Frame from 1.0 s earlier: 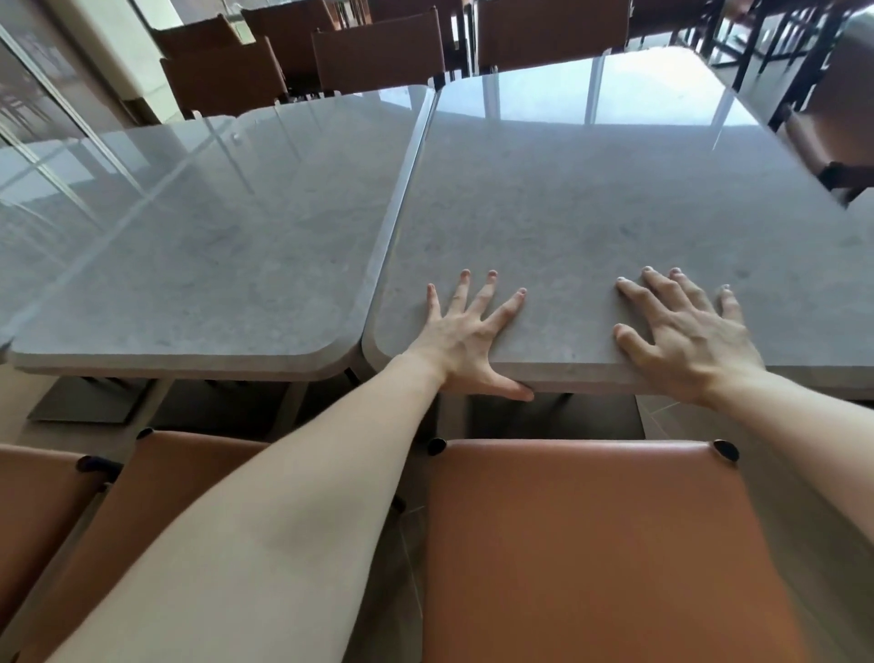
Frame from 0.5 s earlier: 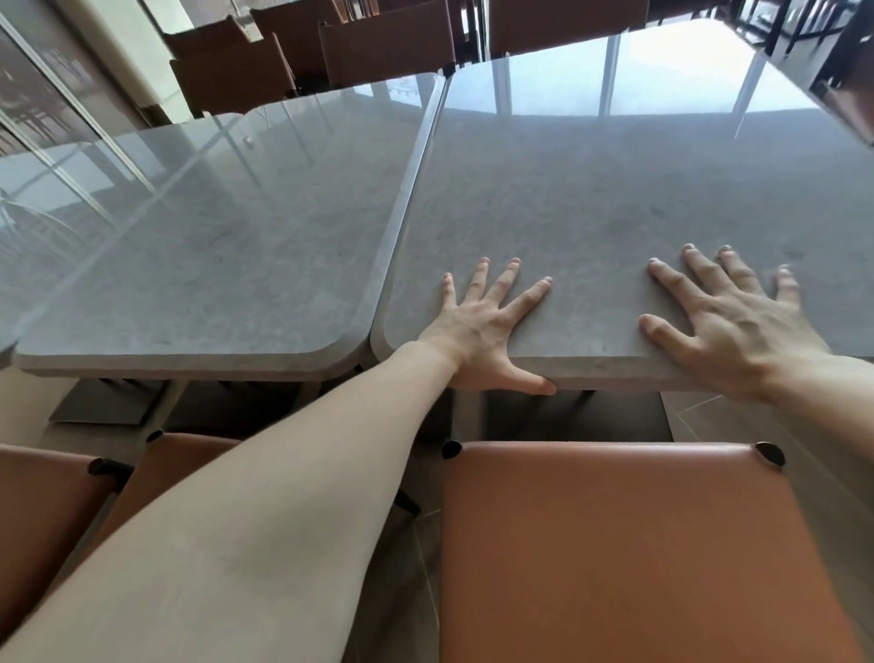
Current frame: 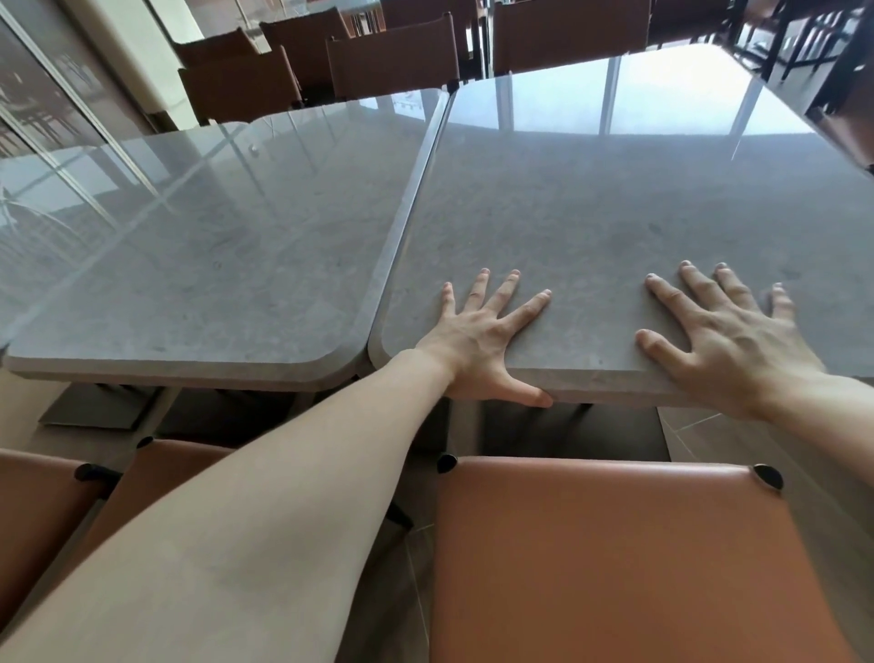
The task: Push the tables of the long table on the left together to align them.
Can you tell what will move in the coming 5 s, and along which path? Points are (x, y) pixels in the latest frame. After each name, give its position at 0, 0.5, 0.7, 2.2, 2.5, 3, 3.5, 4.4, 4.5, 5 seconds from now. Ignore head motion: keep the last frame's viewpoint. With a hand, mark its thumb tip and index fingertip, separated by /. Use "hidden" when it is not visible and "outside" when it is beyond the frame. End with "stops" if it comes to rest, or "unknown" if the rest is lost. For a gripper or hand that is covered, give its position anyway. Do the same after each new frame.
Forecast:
gray marble-top square table: (635, 208) (630, 205) (629, 204) (536, 216) stops

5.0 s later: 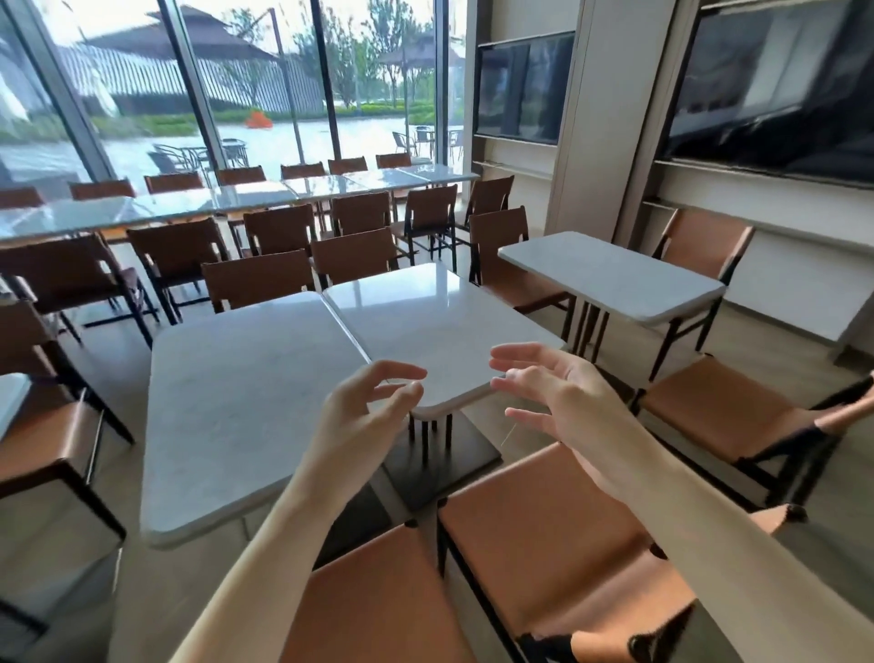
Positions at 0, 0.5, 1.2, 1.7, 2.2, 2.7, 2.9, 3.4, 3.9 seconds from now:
left hand: (415, 383)/(428, 373) (416, 435)/(419, 425) (367, 413)/(363, 394) (371, 410)/(364, 395) (368, 410)/(365, 396) (323, 484)/(326, 436) stops
right hand: (505, 369)/(490, 351) (498, 393)/(485, 377) (446, 411)/(464, 409) unknown

